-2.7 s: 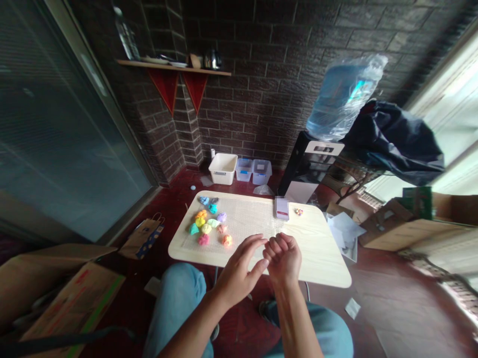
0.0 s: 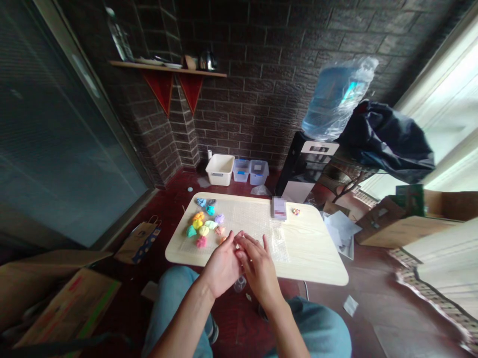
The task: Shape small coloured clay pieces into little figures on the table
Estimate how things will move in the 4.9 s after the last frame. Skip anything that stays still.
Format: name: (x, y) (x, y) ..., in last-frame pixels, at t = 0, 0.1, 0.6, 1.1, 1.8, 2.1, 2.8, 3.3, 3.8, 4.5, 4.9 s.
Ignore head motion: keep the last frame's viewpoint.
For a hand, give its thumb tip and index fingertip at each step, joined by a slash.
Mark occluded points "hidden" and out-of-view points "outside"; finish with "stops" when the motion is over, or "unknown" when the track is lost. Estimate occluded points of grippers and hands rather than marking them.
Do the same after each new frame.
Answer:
left hand: (237, 231)/(248, 233) (236, 232)/(250, 234) (240, 241)/(251, 244) (242, 242)/(253, 245) (238, 236)/(245, 239) (232, 231)/(243, 240) (238, 234)/(235, 254) (240, 237)/(231, 252) (240, 235)/(248, 237) (237, 233)/(254, 235) (243, 230)/(255, 225)
right hand: (238, 253)/(232, 240) (250, 245)/(245, 235) (277, 234)/(265, 246) (271, 237)/(264, 255) (236, 261)/(245, 231) (257, 254)/(257, 232) (261, 250)/(264, 235) (261, 251)/(262, 237) (258, 254)/(257, 235) (283, 235)/(270, 243) (238, 245)/(238, 220)

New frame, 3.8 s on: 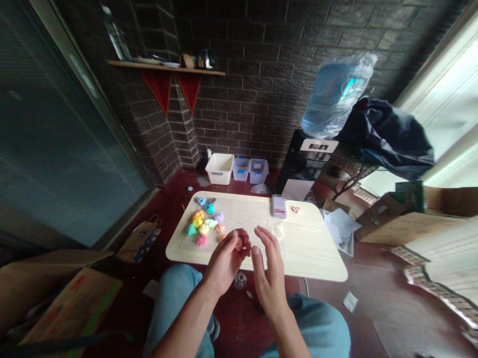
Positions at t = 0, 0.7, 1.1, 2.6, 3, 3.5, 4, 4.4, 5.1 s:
left hand: (238, 232)/(246, 234) (235, 230)/(253, 232) (242, 228)/(254, 222) (244, 218)/(253, 201) (222, 224)/(236, 198) (223, 212)/(235, 193) (228, 207)/(248, 195) (229, 218)/(237, 199) (237, 214)/(246, 199)
right hand: (256, 250)/(255, 232) (281, 231)/(269, 240) (237, 241)/(236, 218) (245, 220)/(244, 188) (226, 229)/(227, 194) (229, 232)/(227, 202) (238, 220)/(236, 196) (228, 223)/(231, 192) (240, 214)/(243, 185)

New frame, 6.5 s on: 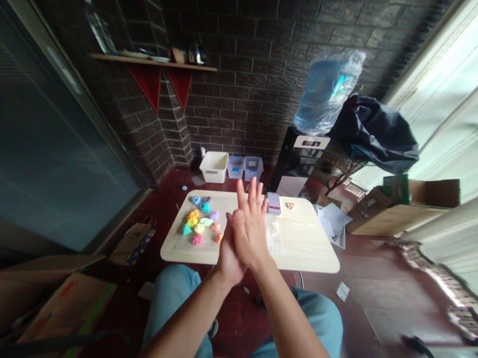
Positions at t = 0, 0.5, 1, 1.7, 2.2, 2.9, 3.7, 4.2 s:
left hand: (227, 215)/(238, 197) (242, 219)/(249, 206) (234, 215)/(246, 205) (228, 220)/(240, 204) (221, 216)/(239, 202) (220, 218)/(235, 200) (218, 217)/(238, 199) (208, 228)/(211, 208)
right hand: (231, 214)/(235, 185) (251, 206)/(249, 184) unknown

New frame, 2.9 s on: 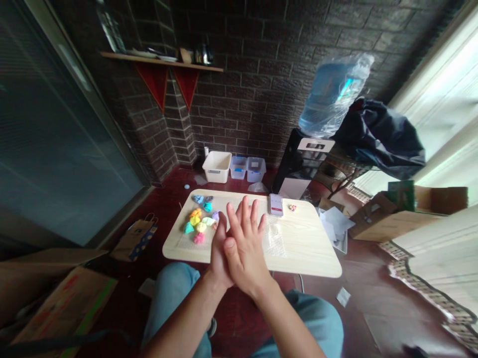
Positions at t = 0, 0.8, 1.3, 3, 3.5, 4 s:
left hand: (226, 218)/(242, 201) (224, 216)/(244, 200) (213, 228)/(217, 207) (218, 224)/(222, 203) (229, 224)/(244, 209) (227, 224)/(236, 207)
right hand: (224, 236)/(229, 203) (227, 234)/(227, 205) (216, 237)/(212, 210) (217, 241)/(212, 215) (222, 238)/(223, 209) (218, 243)/(230, 208)

